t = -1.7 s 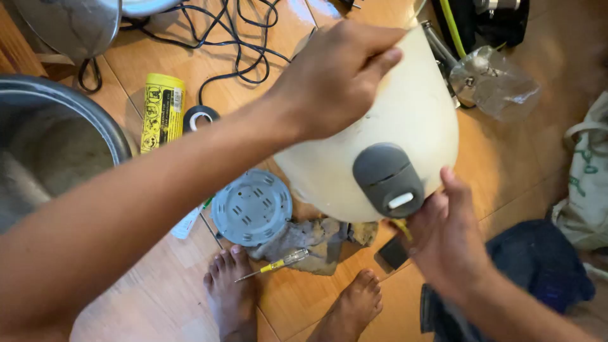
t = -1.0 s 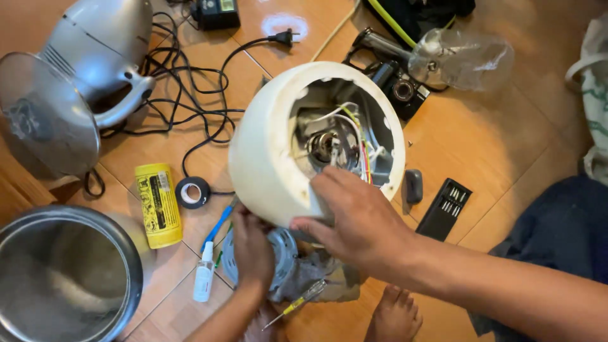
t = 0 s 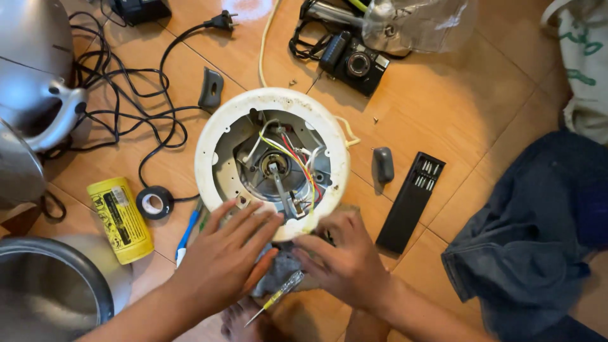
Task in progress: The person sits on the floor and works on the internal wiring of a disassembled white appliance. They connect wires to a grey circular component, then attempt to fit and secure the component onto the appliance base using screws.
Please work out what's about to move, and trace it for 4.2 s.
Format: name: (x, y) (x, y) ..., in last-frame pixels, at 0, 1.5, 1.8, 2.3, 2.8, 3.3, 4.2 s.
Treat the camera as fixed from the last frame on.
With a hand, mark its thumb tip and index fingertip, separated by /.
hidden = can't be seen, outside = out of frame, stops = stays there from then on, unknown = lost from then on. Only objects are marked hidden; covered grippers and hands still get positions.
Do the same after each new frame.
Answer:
yellow-green earth wire: (302, 171) (285, 149) (284, 150) (292, 151) (293, 150) (288, 152) (263, 161)
left hand: (276, 252)/(282, 219) (322, 183)/(335, 166) (322, 180)/(332, 168) (333, 194)/(334, 192) (331, 225)/(328, 220) (321, 217)/(320, 215) (255, 224)/(257, 218)
right hand: (295, 249)/(298, 237) (372, 152)/(377, 149) (369, 154)/(373, 151) (368, 150)/(371, 146) (367, 149)/(372, 150) (397, 147)/(395, 141) (290, 228)/(273, 207)

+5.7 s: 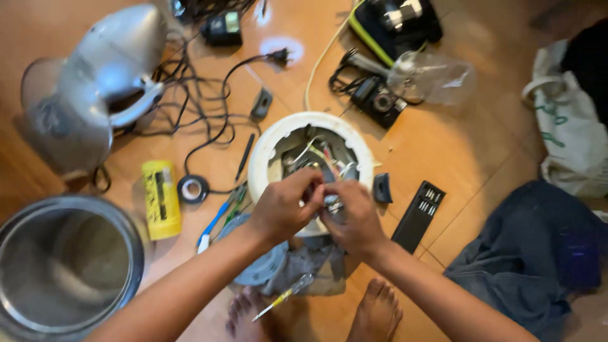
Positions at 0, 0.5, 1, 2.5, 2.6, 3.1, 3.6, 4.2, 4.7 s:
grey round base plate: (261, 261) (261, 261) (261, 261) (220, 261) (203, 268) (296, 169) (295, 219) (309, 201) (321, 197)
yellow-green earth wire: (325, 161) (334, 165) (326, 164) (340, 181) (341, 181) (366, 205) (329, 166) hidden hidden
left hand: (326, 188)/(325, 184) (312, 189)/(307, 194) (317, 196)/(317, 193) (212, 243)/(214, 233) (183, 245)/(190, 233) (260, 189)/(251, 174) (250, 211)/(249, 205) (282, 225)/(285, 233) (286, 204)/(271, 172)
right hand: (319, 207)/(321, 191) (319, 208)/(322, 202) (315, 208)/(319, 197) (379, 196)/(376, 197) (380, 196)/(378, 196) (378, 194)/(374, 192) (377, 194)/(375, 190) (380, 201)/(369, 210) (358, 211)/(349, 198)

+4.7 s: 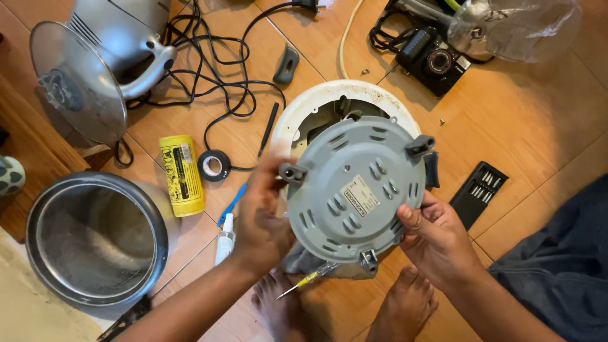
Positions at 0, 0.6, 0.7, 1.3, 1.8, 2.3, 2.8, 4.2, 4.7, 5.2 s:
grey round base plate: (356, 190) (392, 183) (392, 189) (391, 188) (396, 187) (400, 204) (396, 211) (486, 196) (483, 165) (484, 164)
yellow-green earth wire: hidden (344, 120) (346, 125) (352, 126) (351, 128) (355, 131) (359, 134) (363, 176) (349, 171) (340, 168)
left hand: (314, 206)/(296, 163) (352, 199)/(361, 192) (362, 189)/(363, 171) (368, 181)/(372, 180) (364, 189)/(372, 174) (369, 196)/(381, 185) (369, 200)/(373, 199) (334, 183)/(338, 180) (316, 181)/(320, 178) (308, 177)/(311, 176)
right hand: (401, 210)/(390, 191) (439, 201)/(430, 182) (439, 198)/(425, 172) (432, 194)/(434, 168) (442, 191)/(446, 149) (442, 202)/(442, 155) (439, 211)/(443, 173) (472, 141)/(463, 141) (445, 118)/(450, 116) (460, 117)/(456, 117)

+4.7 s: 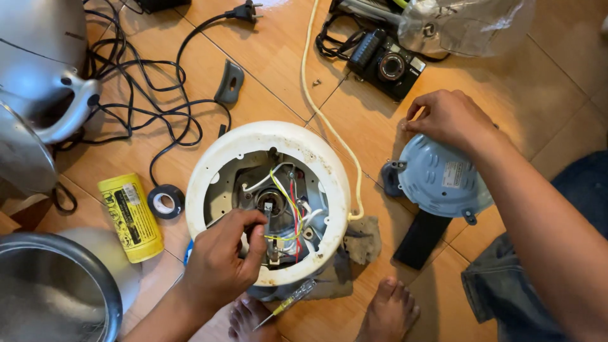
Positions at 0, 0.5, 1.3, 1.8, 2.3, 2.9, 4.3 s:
grey round base plate: (445, 176) (445, 177) (362, 330) (348, 333) (337, 327) (392, 316) (404, 219)
yellow-green earth wire: (295, 211) (285, 209) (281, 202) (279, 204) (280, 207) (284, 210) (278, 194)
small metal bolt: hidden hidden (342, 261) (336, 260) (330, 265) hidden (316, 238)
left hand: (258, 228)/(263, 222) (249, 225)/(254, 221) (331, 258)/(337, 247) (330, 265)/(332, 250) (327, 278)/(328, 267) (324, 280)/(326, 274) (311, 238)/(311, 230)
right hand: (404, 126)/(409, 122) (418, 125)/(414, 124) (348, 275)/(348, 266) (339, 269)/(338, 263) (332, 271)/(339, 266) (380, 248)/(372, 243) (384, 164)/(390, 164)

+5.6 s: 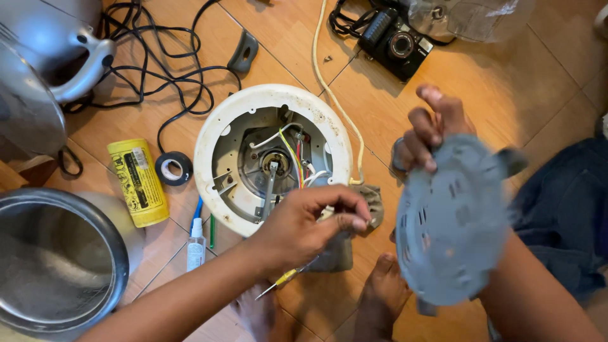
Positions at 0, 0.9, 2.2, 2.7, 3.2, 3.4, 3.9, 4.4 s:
grey round base plate: (453, 220) (348, 191) (273, 172) (271, 177) (281, 173) (289, 175) (285, 171) (282, 171)
yellow-green earth wire: (296, 163) (271, 151) hidden hidden hidden hidden hidden hidden
small metal bolt: (369, 224) (335, 225) (259, 201) (246, 194) (261, 199) (274, 200) (273, 198) (269, 197)
left hand: (366, 224)/(368, 223) (328, 223)/(330, 225) (247, 209)/(253, 222) (237, 200)/(249, 186) (250, 205)/(263, 197) (266, 211)/(272, 219) (264, 208)/(273, 210) (265, 204)/(261, 219)
right hand: (446, 87)/(426, 97) (297, 71)/(297, 78) (318, 70)/(318, 76) (342, 186)/(341, 184) (330, 201)/(333, 191) (295, 207)/(300, 198) (281, 200)/(283, 193) (272, 199)/(275, 192)

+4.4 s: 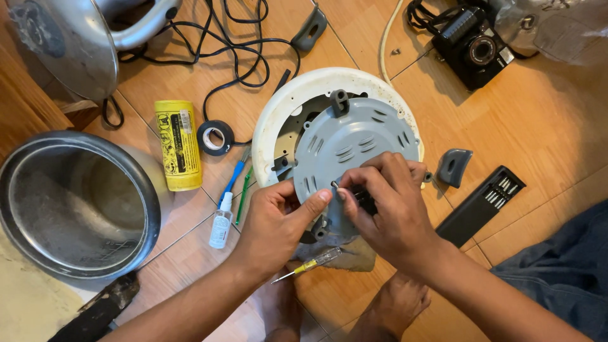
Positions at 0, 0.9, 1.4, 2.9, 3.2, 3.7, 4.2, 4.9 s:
left hand: (328, 193)/(321, 208) (328, 188)/(324, 194) (322, 185)/(318, 209) (317, 179)/(328, 193) (316, 180)/(327, 192) (321, 179)/(331, 194) (320, 180)/(329, 197) (315, 184)/(323, 194)
right hand: (340, 190)/(343, 183) (350, 195)/(354, 196) (357, 213)/(366, 218) (352, 196)/(354, 194) (338, 186)/(337, 185) (337, 190)/(333, 181) (331, 188)/(334, 183) (337, 186)/(334, 188)

